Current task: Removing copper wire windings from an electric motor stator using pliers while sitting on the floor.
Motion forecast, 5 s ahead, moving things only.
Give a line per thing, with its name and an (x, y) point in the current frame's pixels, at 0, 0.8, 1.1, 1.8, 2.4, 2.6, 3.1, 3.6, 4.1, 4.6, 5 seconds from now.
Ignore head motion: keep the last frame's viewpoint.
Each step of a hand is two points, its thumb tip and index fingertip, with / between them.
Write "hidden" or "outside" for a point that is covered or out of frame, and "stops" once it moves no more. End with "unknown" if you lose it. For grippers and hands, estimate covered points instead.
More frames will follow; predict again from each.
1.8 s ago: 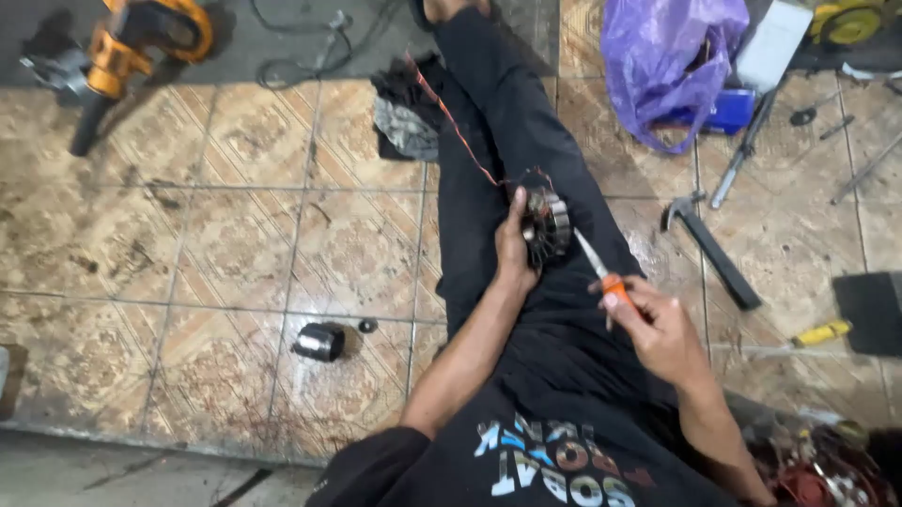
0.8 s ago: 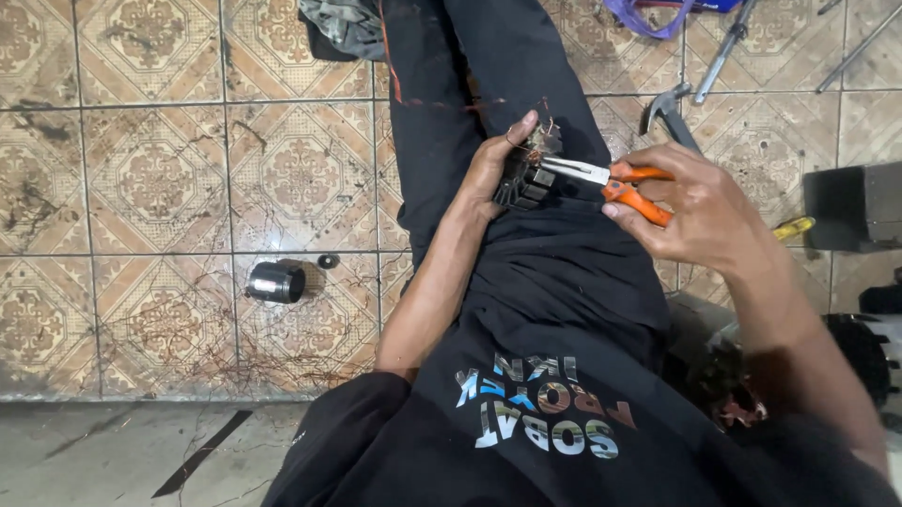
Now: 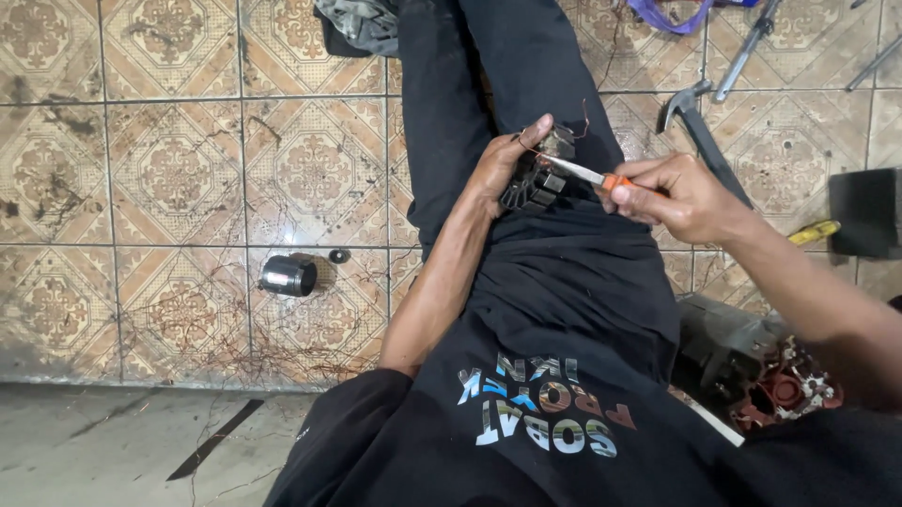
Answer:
round motor stator with copper windings: (538, 169) (515, 141) (516, 142) (525, 139) (515, 131) (511, 136) (504, 142) (509, 131) (511, 126) (511, 118) (503, 122)
orange-handled needle-nose pliers: (606, 182) (597, 176) (573, 199) (561, 196) (556, 185) (539, 194) (536, 201) (548, 183) (553, 166) (557, 151) (536, 159)
left hand: (550, 120)/(551, 147) (490, 89)/(501, 127) (489, 86)/(502, 128) (496, 102)/(503, 128) (485, 95)/(494, 116) (476, 109)/(493, 128) (457, 103)/(486, 137) (474, 99)/(494, 108) (484, 93)/(488, 87) (490, 86)/(489, 78) (473, 87)/(490, 94)
right hand: (614, 193)/(624, 223) (602, 180)/(620, 236) (603, 197)/(607, 229) (554, 213)/(556, 252) (542, 203)/(550, 217) (556, 212)/(566, 258) (553, 210)/(562, 266) (545, 201)/(544, 207) (547, 185)/(553, 183) (551, 172)/(559, 171) (537, 174)/(549, 206)

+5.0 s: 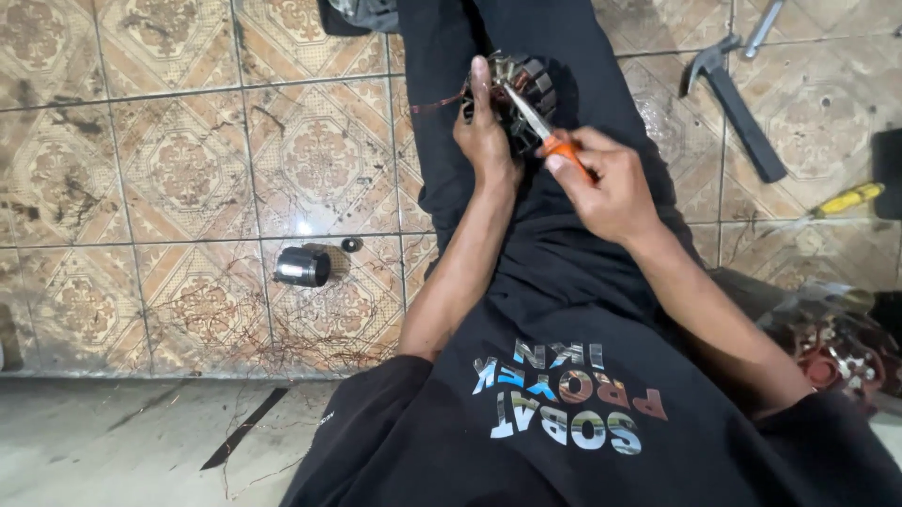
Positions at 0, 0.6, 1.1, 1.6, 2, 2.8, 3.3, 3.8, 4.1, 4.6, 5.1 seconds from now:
orange-handled needle-nose pliers: (550, 142) (553, 144) (554, 145) (555, 135) (539, 140) (554, 155) (560, 147) (557, 140) (556, 141) (556, 138) (571, 183)
left hand: (479, 68)/(498, 73) (483, 72)/(489, 65) (480, 71)/(488, 68) (481, 61)/(489, 67) (461, 71)/(475, 71) (485, 74)/(498, 81) (495, 62)/(504, 87) (493, 64)/(483, 108) (495, 65)/(487, 106) (494, 63)/(488, 103) (485, 74)/(515, 84)
right hand: (552, 159)/(566, 192) (579, 138)/(551, 149) (573, 141)/(569, 186) (560, 151)/(556, 148) (550, 148)/(528, 157) (550, 183)/(569, 170) (527, 165)/(561, 176) (538, 152)/(559, 165) (539, 147)/(558, 158) (535, 145)/(557, 154) (577, 223)/(532, 213)

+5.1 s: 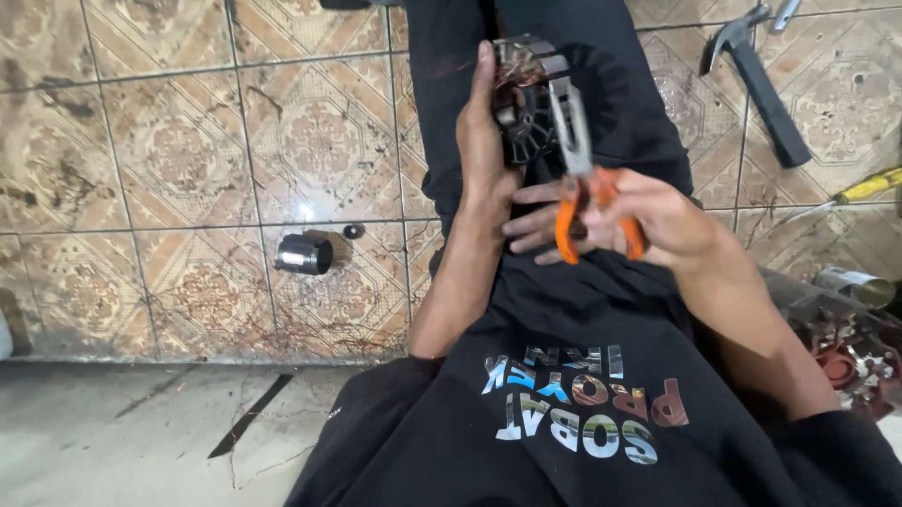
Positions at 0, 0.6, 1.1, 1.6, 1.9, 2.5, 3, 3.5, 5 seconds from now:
round motor stator with copper windings: (530, 101) (537, 135) (531, 158) (556, 165) (572, 173) (593, 178) (606, 143) (545, 123) (573, 136)
orange-handled needle-nose pliers: (582, 177) (695, 195) (685, 234) (723, 212) (740, 205) (753, 196) (774, 163) (646, 141) (702, 176)
left hand: (488, 55)/(522, 64) (460, 119)/(474, 79) (466, 106)/(512, 86) (489, 158)/(546, 139) (513, 175)/(568, 181) (533, 182)/(584, 167) (577, 137)/(560, 130) (463, 92)/(513, 74) (527, 97)/(567, 96)
right hand: (587, 221)/(539, 210) (671, 240)/(612, 191) (655, 272)/(612, 224) (683, 251)/(676, 265) (699, 240)/(699, 235) (703, 229)/(704, 230) (691, 193)/(717, 216) (600, 152)/(598, 160) (686, 183)/(692, 113)

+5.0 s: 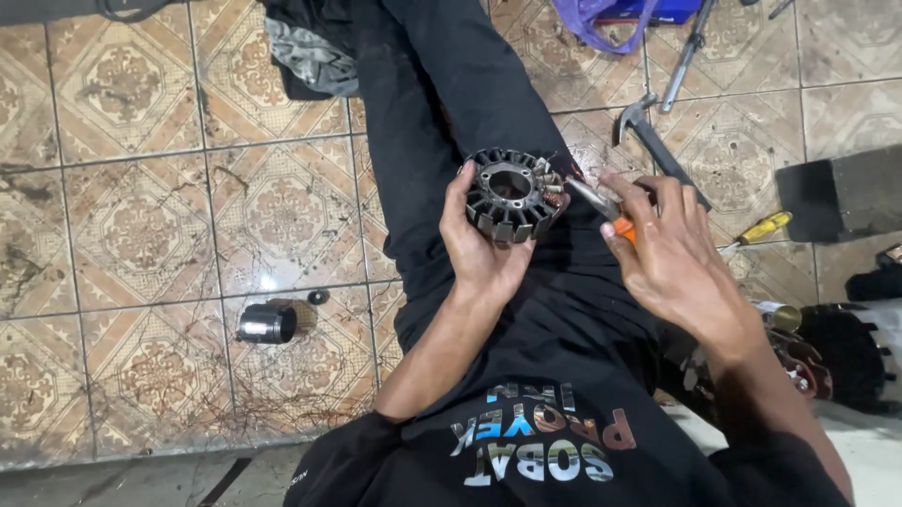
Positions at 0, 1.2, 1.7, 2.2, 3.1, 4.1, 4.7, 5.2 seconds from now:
round motor stator with copper windings: (513, 194) (508, 198) (514, 204) (514, 206) (529, 228) (507, 221) (518, 230) (507, 217)
orange-handled needle-nose pliers: (619, 221) (639, 199) (620, 204) (615, 247) (614, 277) (610, 255) (624, 279) (617, 243)
left hand: (473, 165)/(505, 164) (471, 171)/(501, 170) (483, 177)/(507, 183) (499, 204)/(513, 194) (511, 227)/(538, 210) (494, 225)/(506, 224) (505, 233)/(528, 214) (496, 222)/(513, 221)
right hand: (607, 228)/(604, 174) (667, 211)/(659, 147) (648, 210)/(622, 151) (590, 256)/(599, 243) (602, 301)/(618, 322) (602, 257)/(603, 226) (594, 301)/(616, 310) (615, 246)/(598, 201)

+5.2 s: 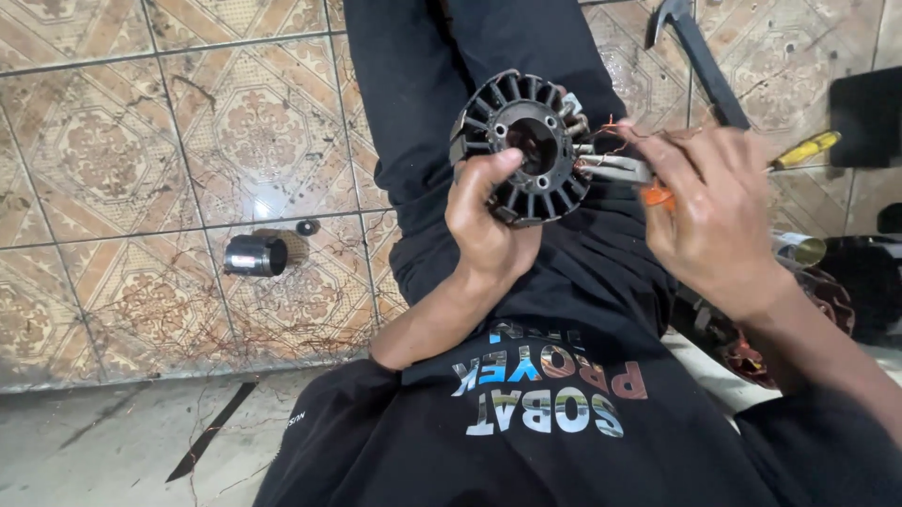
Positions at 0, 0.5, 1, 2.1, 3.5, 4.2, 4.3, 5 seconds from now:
round motor stator with copper windings: (521, 148) (522, 175) (517, 194) (446, 166) (395, 179) (390, 196) (342, 221) (364, 294)
orange-handled needle-nose pliers: (651, 179) (707, 200) (748, 188) (763, 255) (746, 244) (610, 242) (620, 252) (745, 347)
left hand: (507, 154)/(530, 154) (537, 211)/(494, 89) (541, 246)/(462, 144) (447, 215)/(387, 92) (367, 231)/(356, 142) (360, 239)/(391, 226) (355, 307)/(231, 164) (367, 372)/(262, 250)
right hand: (648, 182)/(636, 125) (670, 221)/(650, 170) (702, 202)/(695, 158) (851, 254)/(831, 234) (797, 300)/(788, 242) (567, 262)/(551, 249) (576, 273)/(562, 253) (711, 366)/(665, 322)

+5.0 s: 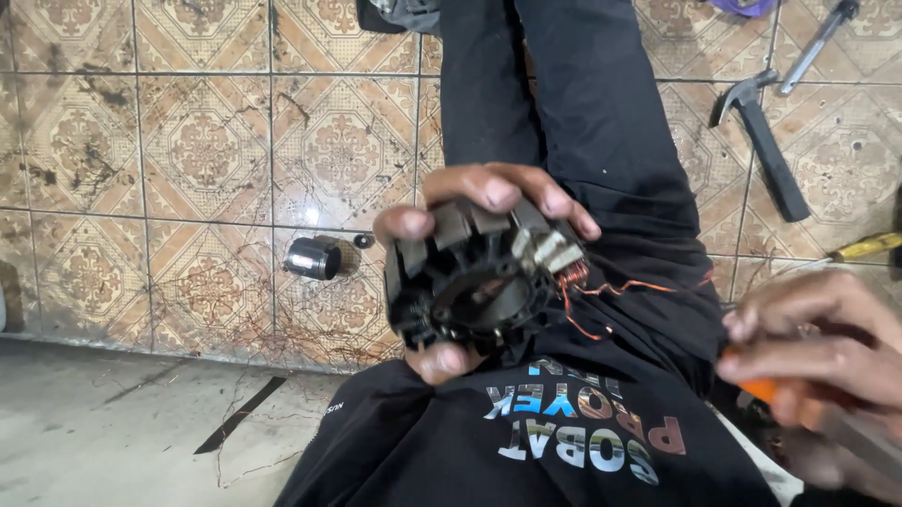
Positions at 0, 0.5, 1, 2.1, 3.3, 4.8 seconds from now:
round motor stator with copper windings: (482, 279) (480, 168) (486, 140) (521, 140) (547, 187) (574, 170)
orange-handled needle-nose pliers: (803, 406) outside hidden (624, 152) (641, 219) (658, 219)
left hand: (463, 350)/(423, 227) (437, 193)/(463, 84) (442, 135)/(495, 94) (482, 117)/(525, 107) (544, 184)/(530, 176) (514, 154)/(573, 155)
right hand: (766, 419)/(721, 370) (822, 338)/(794, 354) unknown

